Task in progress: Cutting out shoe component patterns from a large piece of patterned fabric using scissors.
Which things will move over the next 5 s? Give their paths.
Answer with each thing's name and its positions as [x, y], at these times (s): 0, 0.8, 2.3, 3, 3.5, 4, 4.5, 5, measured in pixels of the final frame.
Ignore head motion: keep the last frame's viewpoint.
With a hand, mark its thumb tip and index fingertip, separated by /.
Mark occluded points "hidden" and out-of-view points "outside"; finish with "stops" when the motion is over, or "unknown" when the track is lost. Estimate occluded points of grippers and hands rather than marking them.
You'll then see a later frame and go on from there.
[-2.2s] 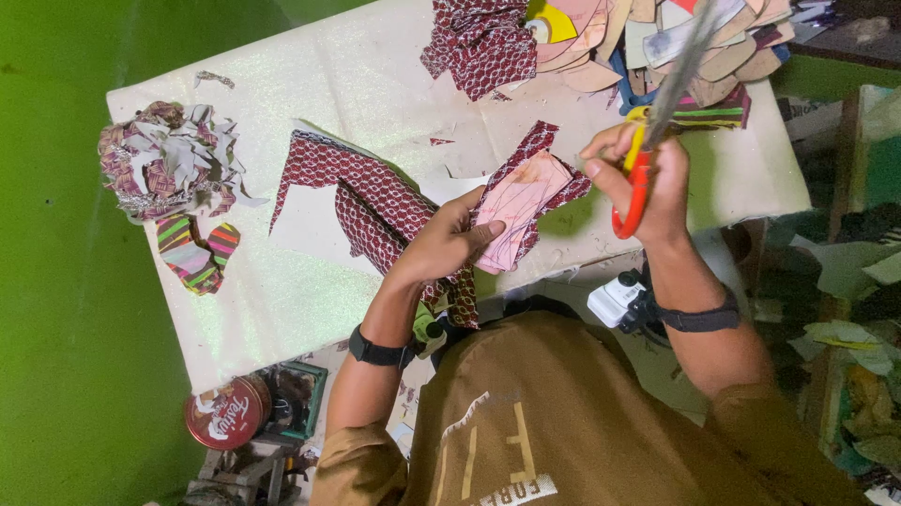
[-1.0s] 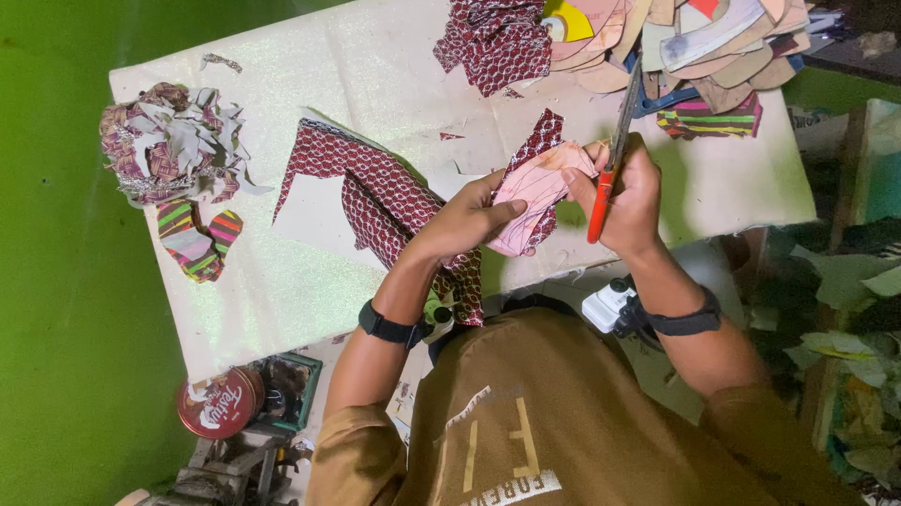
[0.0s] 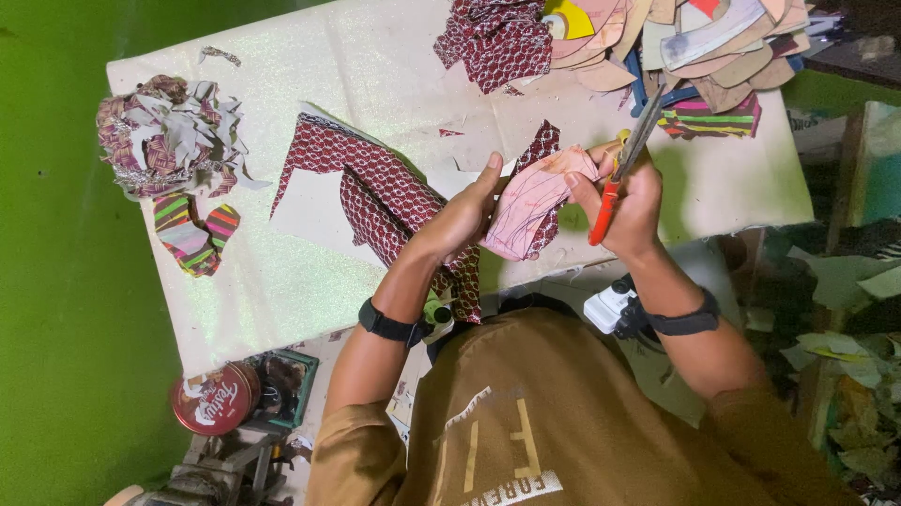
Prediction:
scissors with red and yellow handles: [619, 170] [622, 176] [614, 172] [618, 175] [610, 193] [608, 194] [602, 193] [650, 167]
pink pattern template: [535, 200] [541, 207] [536, 205] [540, 209] [537, 214] [536, 214] [533, 214] [515, 194]
left hand: [496, 156]/[530, 174] [532, 228]/[542, 195] [513, 232]/[531, 191] [518, 234]/[534, 192] [518, 232]/[533, 193] [521, 242]/[534, 196] [518, 245]/[530, 202] [504, 225]/[512, 178]
right hand: [572, 179]/[601, 172] [576, 184]/[602, 178] [569, 182]/[598, 177] [571, 187]/[601, 180] [569, 190]/[599, 188] [568, 194]/[597, 189] [563, 196]/[592, 190] [599, 183]/[622, 181]

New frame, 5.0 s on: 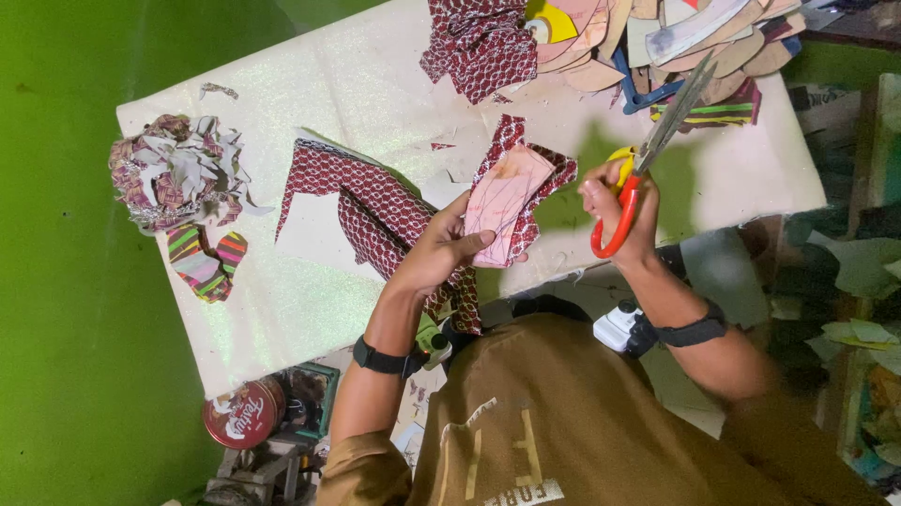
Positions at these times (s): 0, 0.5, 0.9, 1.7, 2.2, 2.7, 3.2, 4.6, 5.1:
scissors with red and yellow handles: [639, 166] [560, 219] [573, 185] [571, 189] [570, 180] [564, 250] [557, 248] [571, 210] [562, 241]
pink pattern template: [504, 204] [430, 166] [455, 171] [491, 182] [467, 185] [441, 172] [457, 180] [421, 199] [429, 181]
small maroon patterned fabric piece: [527, 180] [453, 149] [462, 138] [479, 138] [465, 148] [450, 135] [457, 144] [428, 166] [437, 147]
left hand: [494, 236]/[500, 187] [451, 198]/[426, 162] [481, 203]/[448, 170] [520, 215]/[507, 197] [498, 210]/[484, 195] [479, 201]/[457, 181] [489, 207]/[474, 194] [458, 225]/[439, 213] [465, 211]/[445, 197]
right hand: [589, 185]/[612, 182] [546, 250]/[548, 245] [530, 218]/[532, 203] [537, 212]/[553, 205] [546, 216]/[549, 210] [570, 246]/[552, 263] [565, 252]/[549, 262] [579, 239]/[593, 215] [580, 263]/[560, 257]

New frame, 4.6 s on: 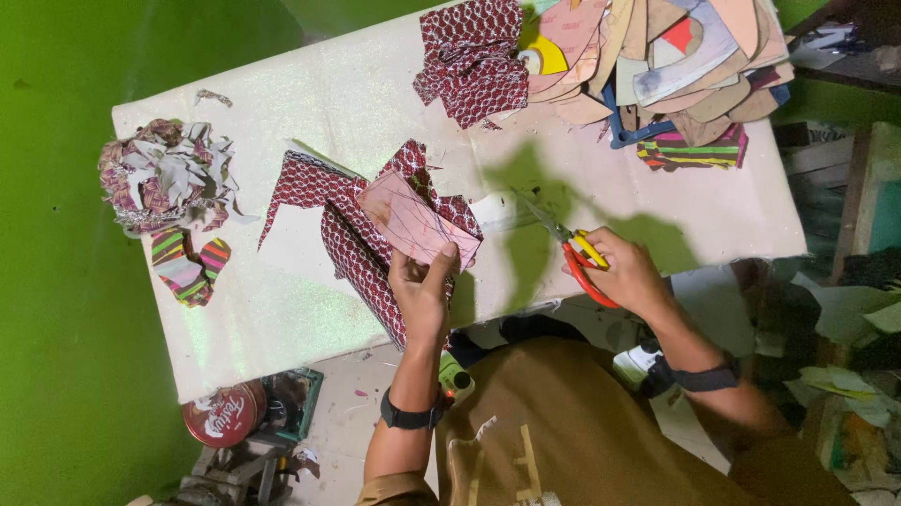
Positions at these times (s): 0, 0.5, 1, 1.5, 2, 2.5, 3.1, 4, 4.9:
scissors with red and yellow handles: [566, 236] [553, 270] [536, 278] [533, 277] [533, 279] [533, 285] stops
pink pattern template: [415, 221] [423, 204] [432, 212] [434, 213] [434, 215] [434, 220] [437, 226] [446, 233] [458, 239]
small maroon patterned fabric piece: [424, 188] [433, 172] [436, 177] [437, 175] [437, 175] [434, 177] [434, 179] [444, 183] [454, 191]
left hand: [450, 248]/[432, 235] [457, 236]/[438, 221] [464, 241]/[446, 222] [465, 244]/[447, 222] [463, 243]/[447, 233] [462, 246]/[447, 234] [465, 250]/[453, 235] [471, 257]/[459, 247] [482, 263]/[473, 251]
right hand: [572, 266]/[588, 243] [569, 294]/[550, 285] [550, 313]/[537, 297] [546, 309]/[536, 303] [550, 319]/[543, 303] [544, 317]/[541, 307] [546, 322]/[541, 308] [540, 329]/[546, 300] [540, 328]/[544, 298]

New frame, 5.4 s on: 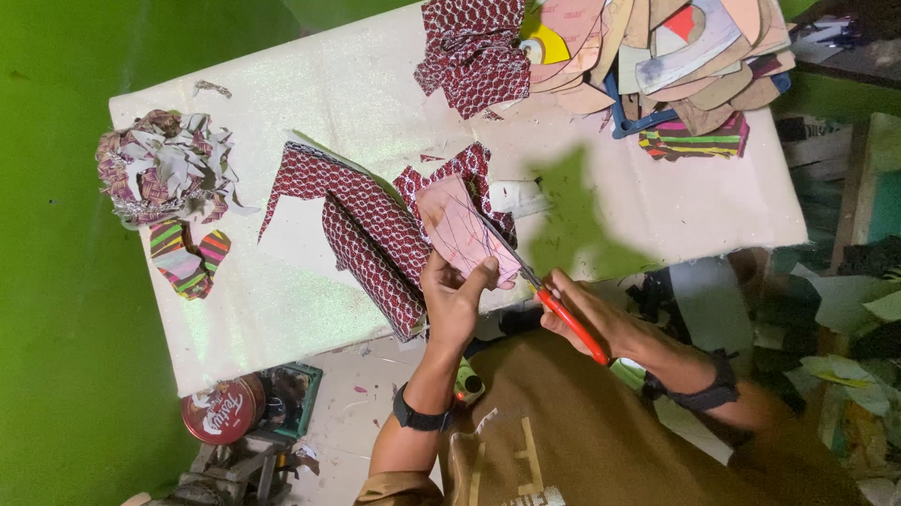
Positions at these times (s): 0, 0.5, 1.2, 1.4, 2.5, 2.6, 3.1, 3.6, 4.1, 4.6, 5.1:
scissors with red and yellow handles: [535, 282] [540, 290] [562, 222] [557, 214] [536, 226] [533, 225] [554, 236] [561, 286] [549, 279] [542, 276] [537, 279]
pink pattern template: [465, 232] [441, 234] [474, 230] [484, 232] [488, 246] [485, 247] [478, 243] [464, 240] [486, 249] stops
small maroon patterned fabric piece: [460, 183] [444, 189] [465, 181] [470, 184] [480, 204] [479, 205] [471, 203] [457, 199] [476, 203] stops
left hand: [489, 260]/[481, 246] [470, 259]/[459, 238] [502, 254]/[491, 239] [510, 256]/[500, 237] [490, 250]/[483, 235] [489, 250]/[482, 235] [475, 244]/[465, 238] [462, 240]/[451, 238] [482, 244]/[471, 229] stops
right hand: [541, 318]/[548, 292] [557, 324]/[551, 309] [530, 264]/[548, 230] [528, 256]/[553, 233] [526, 267]/[541, 249] [526, 270]/[539, 249] [557, 273]/[555, 259] [588, 332]/[572, 312] [569, 324]/[559, 310] [552, 315]/[546, 300] [542, 310]/[540, 300]

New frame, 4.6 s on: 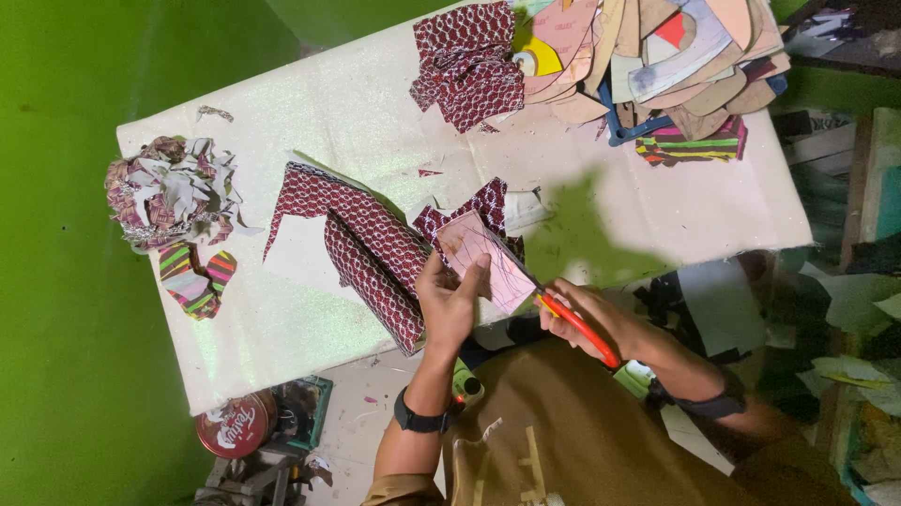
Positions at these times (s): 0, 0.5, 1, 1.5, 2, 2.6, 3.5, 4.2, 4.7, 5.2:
scissors with red and yellow handles: [538, 290] [534, 292] [533, 294] [534, 297] [535, 298] [534, 299] [531, 299] [533, 301] [540, 294] [565, 229]
pink pattern template: [486, 263] [480, 264] [477, 266] [484, 271] [484, 273] [485, 275] [482, 277] [480, 277] [467, 274] [508, 258]
small maroon patterned fabric piece: [472, 216] [466, 215] [462, 216] [468, 220] [468, 221] [470, 221] [466, 224] [466, 223] [451, 225] [491, 217]
left hand: [482, 258]/[469, 238] [480, 258]/[470, 243] [476, 261]/[469, 248] [484, 266]/[480, 257] [485, 268]/[480, 261] [487, 270]/[484, 264] [482, 273]/[477, 256] [485, 273]/[482, 257] [468, 269]/[461, 254] [507, 255]/[498, 248]
right hand: [549, 328]/[544, 313] [540, 324]/[538, 313] [539, 324]/[536, 308] [536, 321]/[536, 317] [537, 333]/[544, 328] [535, 329]/[545, 325] [529, 331]/[532, 313] [530, 332]/[543, 319] [566, 309]/[550, 320] [556, 276]/[556, 249]

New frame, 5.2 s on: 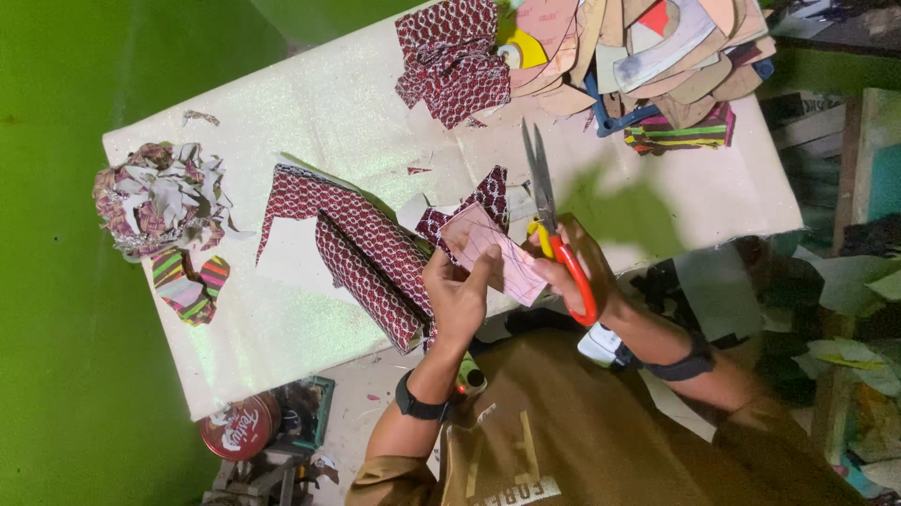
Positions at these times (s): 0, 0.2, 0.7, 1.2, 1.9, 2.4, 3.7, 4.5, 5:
scissors with red and yellow handles: [548, 222] [540, 221] [527, 233] [546, 277] [465, 306] [391, 317] [379, 323] stops
pink pattern template: [491, 253] [485, 246] [485, 251] [454, 259] [407, 306] [347, 323] [324, 317] [332, 314] [337, 317]
small maroon patterned fabric piece: [473, 212] [470, 206] [472, 209] [432, 213] [382, 259] [326, 274] [300, 267] [307, 265] [307, 268]
left hand: [489, 250]/[480, 243] [484, 246]/[481, 236] [473, 235]/[475, 236] [432, 247]/[432, 251] [389, 284]/[393, 282] [329, 302]/[335, 294] [306, 294]/[312, 290] [314, 293]/[321, 287] [319, 295]/[324, 289]
right hand: [539, 269]/[539, 242] [523, 264]/[537, 233] [522, 269]/[536, 249] [570, 318]/[542, 304] [475, 334]/[472, 324] [393, 359]/[397, 328] [377, 342]/[357, 315] stops

